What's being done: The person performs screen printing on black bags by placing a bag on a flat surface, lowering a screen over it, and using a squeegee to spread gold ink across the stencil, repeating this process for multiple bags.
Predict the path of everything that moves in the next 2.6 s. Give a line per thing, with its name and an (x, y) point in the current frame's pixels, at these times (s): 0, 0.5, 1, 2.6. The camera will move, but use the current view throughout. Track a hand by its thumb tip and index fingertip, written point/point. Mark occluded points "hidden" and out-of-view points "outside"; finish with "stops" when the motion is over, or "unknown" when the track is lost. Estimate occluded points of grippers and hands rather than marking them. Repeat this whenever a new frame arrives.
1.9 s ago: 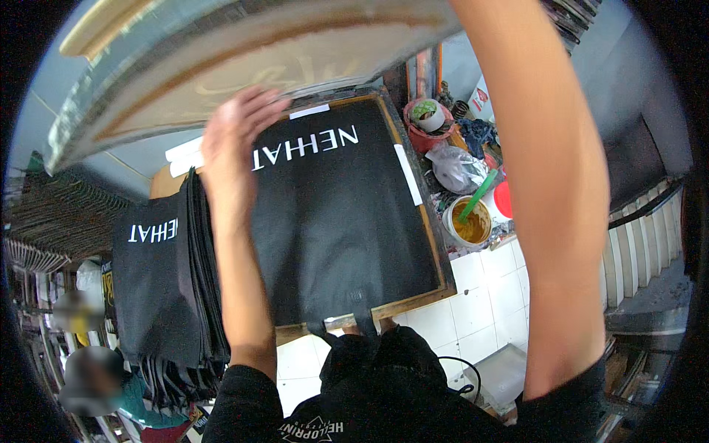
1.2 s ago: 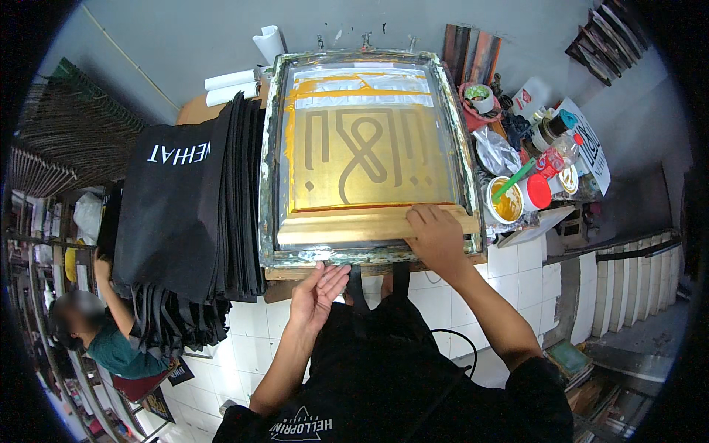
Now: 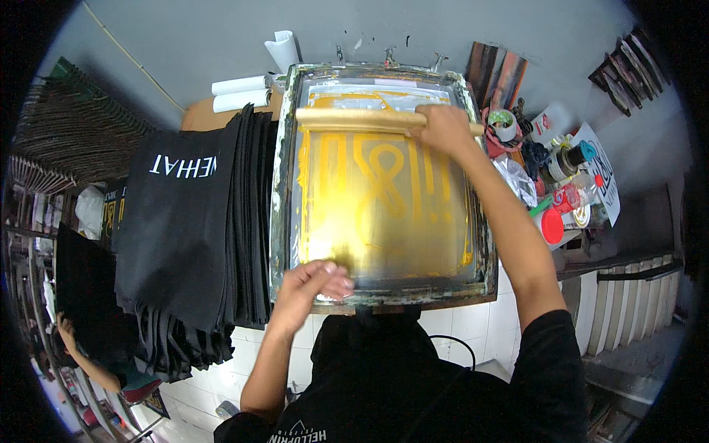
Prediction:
screen printing frame: (382, 183) (382, 183) (382, 183) (362, 75)
wooden squeegee: (385, 120) (382, 106) (388, 158) outside
left hand: (332, 263)/(343, 270) (333, 110)/(323, 98) (330, 164)/(322, 150) (238, 176)/(186, 149)
right hand: (414, 134)/(423, 118) (402, 120)/(420, 106) (407, 171)/(429, 156) (530, 45)/(553, 29)

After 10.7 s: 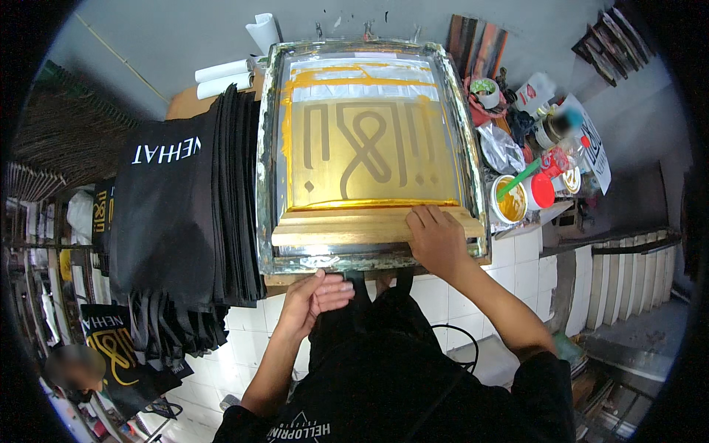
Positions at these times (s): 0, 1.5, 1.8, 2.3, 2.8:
wooden squeegee: (374, 226) (368, 103) (371, 152) (377, 241) (376, 243)
left hand: (319, 270)/(338, 278) (314, 111)/(304, 101) (311, 161)/(303, 147) (308, 258)/(306, 236) (306, 277)/(239, 240)
right hand: (415, 238)/(414, 225) (390, 117)/(418, 105) (398, 162)/(426, 148) (424, 247)/(434, 231) (436, 248)/(439, 232)

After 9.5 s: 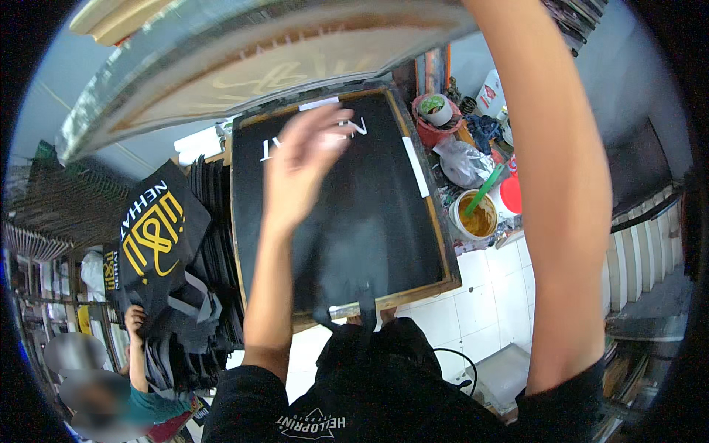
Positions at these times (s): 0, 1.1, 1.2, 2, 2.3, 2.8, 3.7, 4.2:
screen printing frame: (266, 66) (326, 195) (327, 194) (322, 205) (322, 206) (322, 206) (322, 206) (320, 201)
wooden squeegee: (116, 17) (329, 279) (332, 285) (290, 134) (282, 128) (296, 146) (324, 276) (329, 287)
left hand: (329, 148)/(322, 114) (293, 312)/(311, 314) (294, 313)/(311, 315) (272, 309)/(290, 321) (235, 164)/(227, 152) (251, 165)/(243, 159) (266, 297)/(261, 283) (279, 322)/(225, 287)
right hand: outside (373, 277)/(379, 261) (375, 281)/(379, 266) (325, 134)/(328, 113) (312, 130)/(323, 107) (314, 152)/(331, 132) (362, 275)/(370, 260) (376, 285)/(369, 272)

